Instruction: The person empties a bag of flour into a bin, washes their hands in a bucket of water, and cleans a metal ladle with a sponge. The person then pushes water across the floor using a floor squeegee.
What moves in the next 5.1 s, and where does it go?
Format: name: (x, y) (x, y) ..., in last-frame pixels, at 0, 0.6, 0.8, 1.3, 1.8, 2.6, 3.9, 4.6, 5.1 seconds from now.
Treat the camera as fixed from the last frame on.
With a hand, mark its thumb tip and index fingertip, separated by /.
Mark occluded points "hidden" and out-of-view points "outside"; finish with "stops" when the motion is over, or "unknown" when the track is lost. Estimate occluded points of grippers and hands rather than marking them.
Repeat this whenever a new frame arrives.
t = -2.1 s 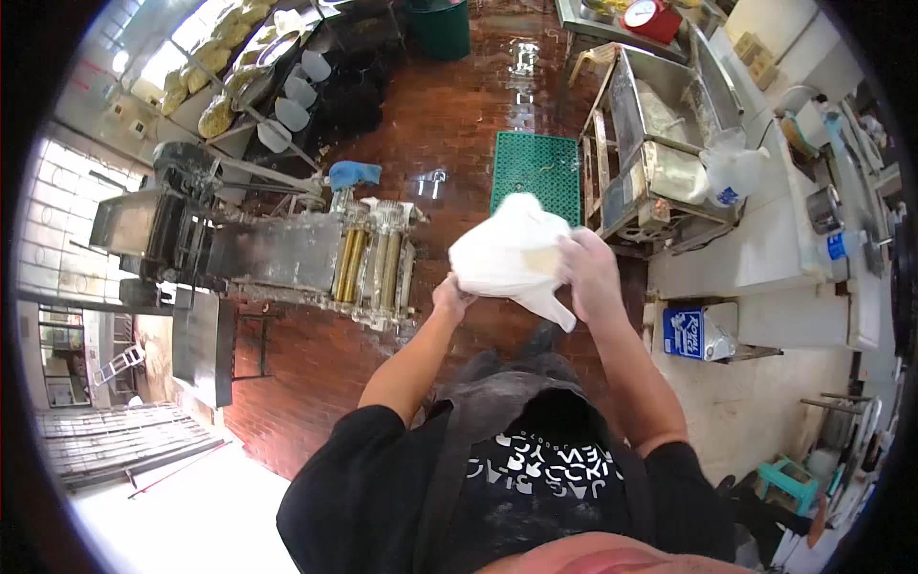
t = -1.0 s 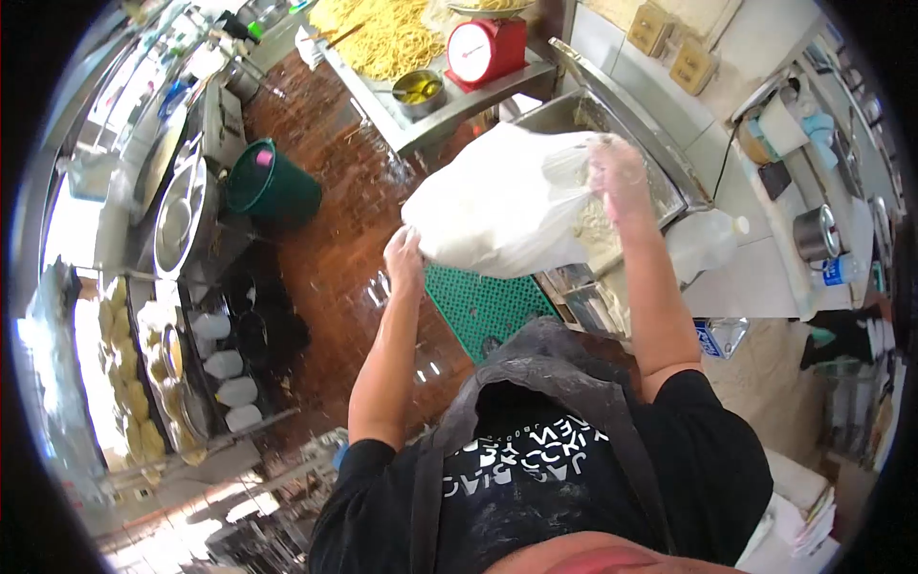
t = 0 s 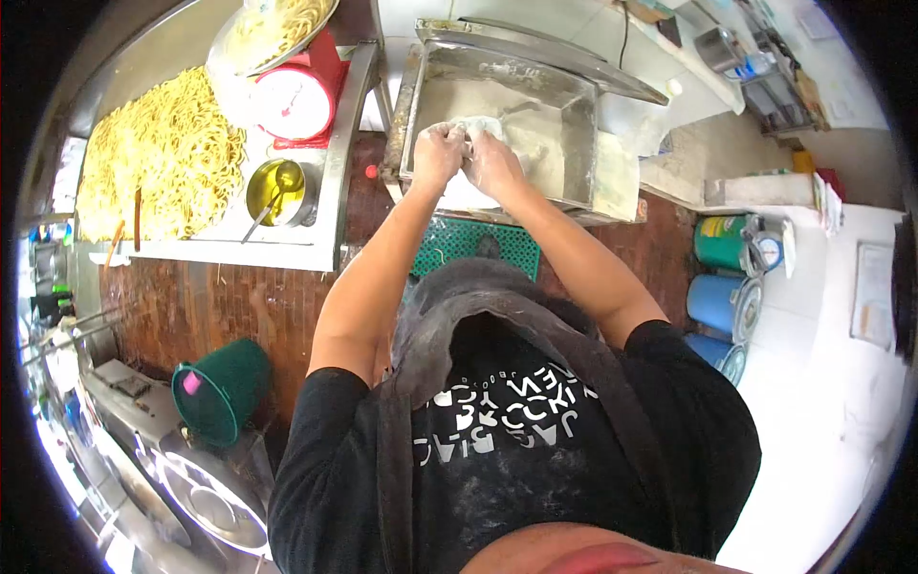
white plastic flour bag: (468, 166) (497, 145) (531, 140) (553, 127) (561, 126) (552, 122) (503, 102) (466, 155) (343, 474)
left hand: (462, 126)/(463, 137) (465, 189)/(467, 187) (482, 161)/(482, 163) (507, 88)/(505, 80) (488, 81)/(484, 76) (486, 79)/(471, 69) (491, 112)/(487, 107) (456, 174)/(440, 164) (346, 482)/(348, 482)
right hand: (466, 157)/(468, 144) (527, 104)/(527, 103) (576, 98)/(574, 101) (592, 111)/(585, 116) (622, 98)/(612, 101) (609, 99)/(602, 91) (527, 119)/(511, 112) (459, 156)/(438, 145) (395, 278)/(390, 269)

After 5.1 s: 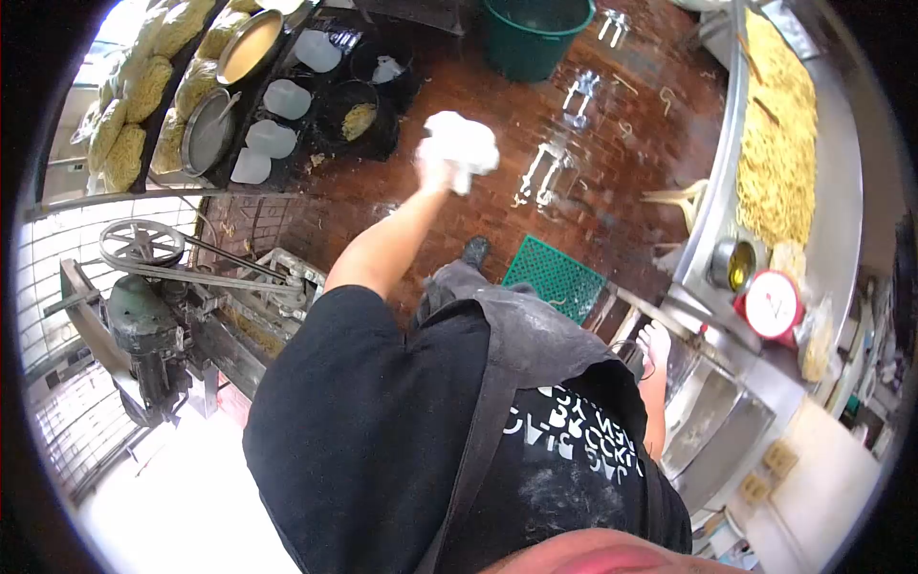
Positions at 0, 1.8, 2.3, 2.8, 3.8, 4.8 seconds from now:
white plastic flour bag: (460, 146) hidden hidden hidden hidden (384, 49)
left hand: (448, 144)/(441, 144) (486, 24)/(493, 27) (466, 3)/(466, 5) (459, 31)/(460, 34) (468, 31)/(474, 33) (483, 28)/(474, 30)
right hand: (650, 326)/(652, 319) (535, 16)/(529, 24) (468, 8)/(461, 9) (527, 12)/(522, 15) (533, 7)/(529, 10) (535, 10)/(532, 18)

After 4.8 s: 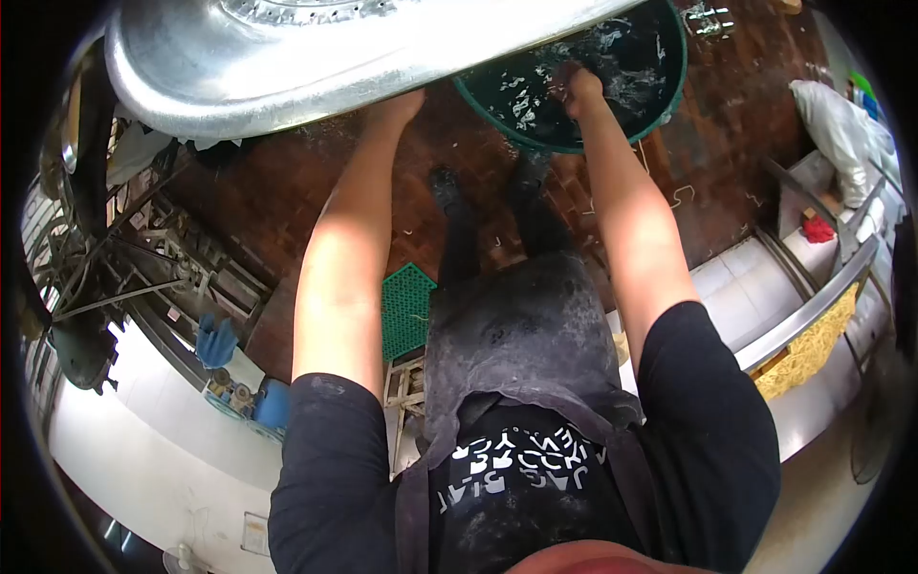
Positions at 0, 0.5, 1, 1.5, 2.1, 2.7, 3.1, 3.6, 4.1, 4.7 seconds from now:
left hand: (412, 78)/(401, 65) (418, 83)/(410, 70) (415, 120)/(414, 107) (397, 75)/(411, 74) (385, 69)/(393, 63) (388, 81)/(423, 82) (384, 86)/(403, 72) (355, 161)/(320, 147) (361, 294)/(345, 289) (365, 274)/(355, 269)
right hand: (560, 59)/(546, 66) (378, 97)/(382, 91) (325, 188)/(319, 186) (549, 62)/(530, 65) (384, 78)/(387, 65) (527, 62)/(513, 66) (388, 50)/(373, 54) outside outside outside

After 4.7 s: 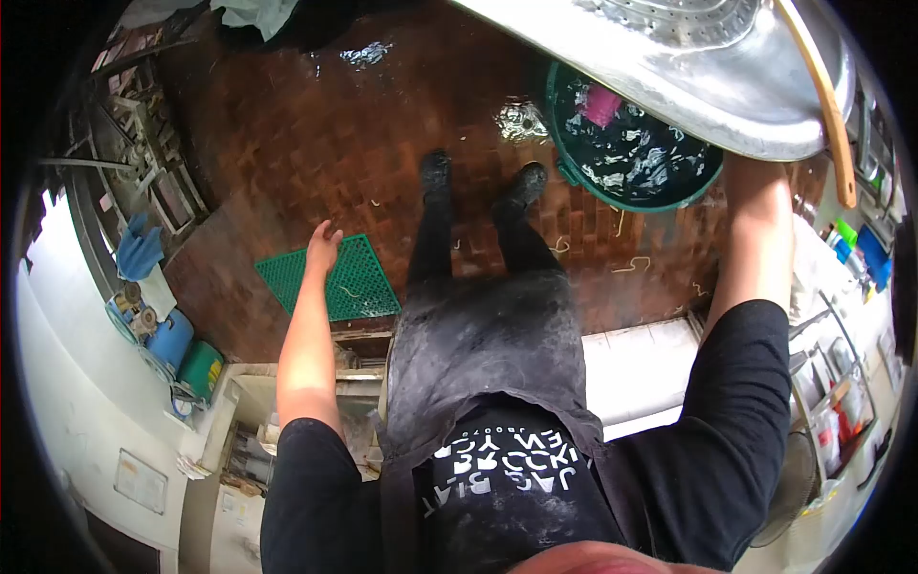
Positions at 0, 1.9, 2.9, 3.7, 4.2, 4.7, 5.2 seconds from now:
steel saucepan-shaped ladle: hidden hidden (688, 121) (681, 115) (720, 336) (756, 277) (683, 131)
left hand: (341, 231)/(328, 222) (589, 80)/(580, 35) (568, 73)/(562, 44) (562, 70)/(554, 44) (570, 73)/(560, 50) unknown
right hand: (719, 102)/(730, 96) (847, 235)/(852, 236) (649, 141)/(637, 151) (638, 148)/(643, 149) (699, 340)/(701, 336) (725, 294)/(725, 285) (651, 156)/(656, 155)

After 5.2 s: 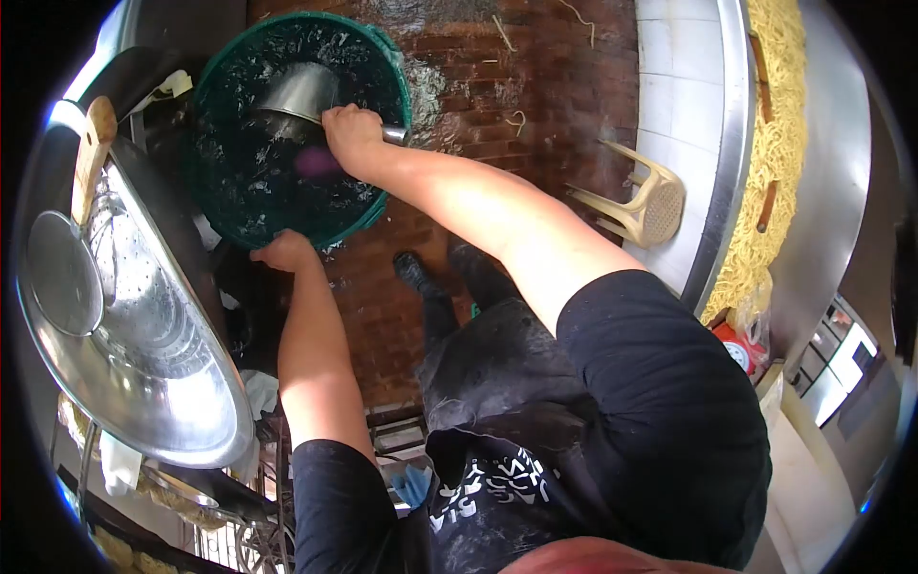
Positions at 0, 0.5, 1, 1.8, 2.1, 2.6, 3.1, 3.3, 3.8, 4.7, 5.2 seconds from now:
steel saucepan-shaped ladle: (298, 98) (283, 104) (574, 124) (292, 86) (278, 124) (351, 108) (542, 271) (548, 273) (340, 101) (324, 91) (545, 191)
left hand: (278, 234)/(262, 246) (277, 233)/(260, 247) (277, 234)/(259, 250) (279, 236)/(261, 248) (277, 235)/(260, 249) (290, 233)/(267, 238) (291, 253)/(272, 243) (286, 255)/(268, 245) (289, 242)/(274, 239) (283, 227)/(263, 237) (295, 249)/(280, 244)
right hand: (338, 129)/(340, 115) (330, 167)/(332, 149) (602, 69)/(600, 59) (328, 120)/(332, 106) (322, 148)/(322, 139) (354, 209)/(362, 190) (568, 227)/(569, 220) (578, 228)/(574, 221) (352, 156)/(365, 133) (345, 176)/(355, 164) (531, 244)/(532, 235)

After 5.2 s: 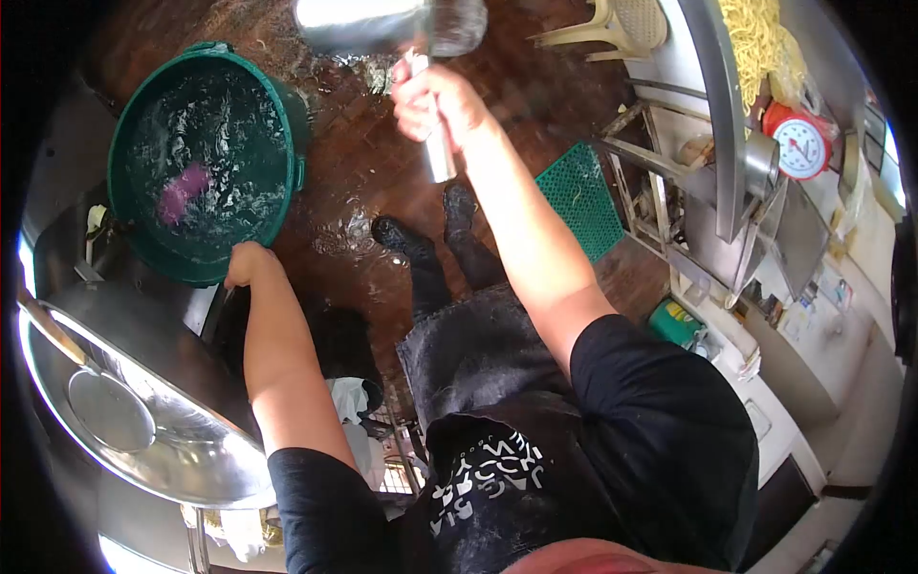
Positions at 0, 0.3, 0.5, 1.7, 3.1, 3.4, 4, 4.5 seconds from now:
steel saucepan-shaped ladle: (366, 24) (490, 99) (249, 27) (155, 150) outside (154, 174) (206, 134) (244, 111)
left hand: (259, 259)/(245, 264) (259, 271)/(247, 271) (261, 272)/(248, 273) (231, 256)/(227, 273) (238, 252)/(234, 267) (248, 251)/(245, 262) (266, 250)/(265, 258) (266, 235)/(265, 247)
right hand: (405, 86)/(401, 78) (514, 28)/(502, 22) (322, 98)/(296, 94) (210, 162)/(212, 145) (308, 58)/(307, 25) (211, 176)/(199, 166) (245, 146)/(245, 138) (250, 136)/(248, 132)

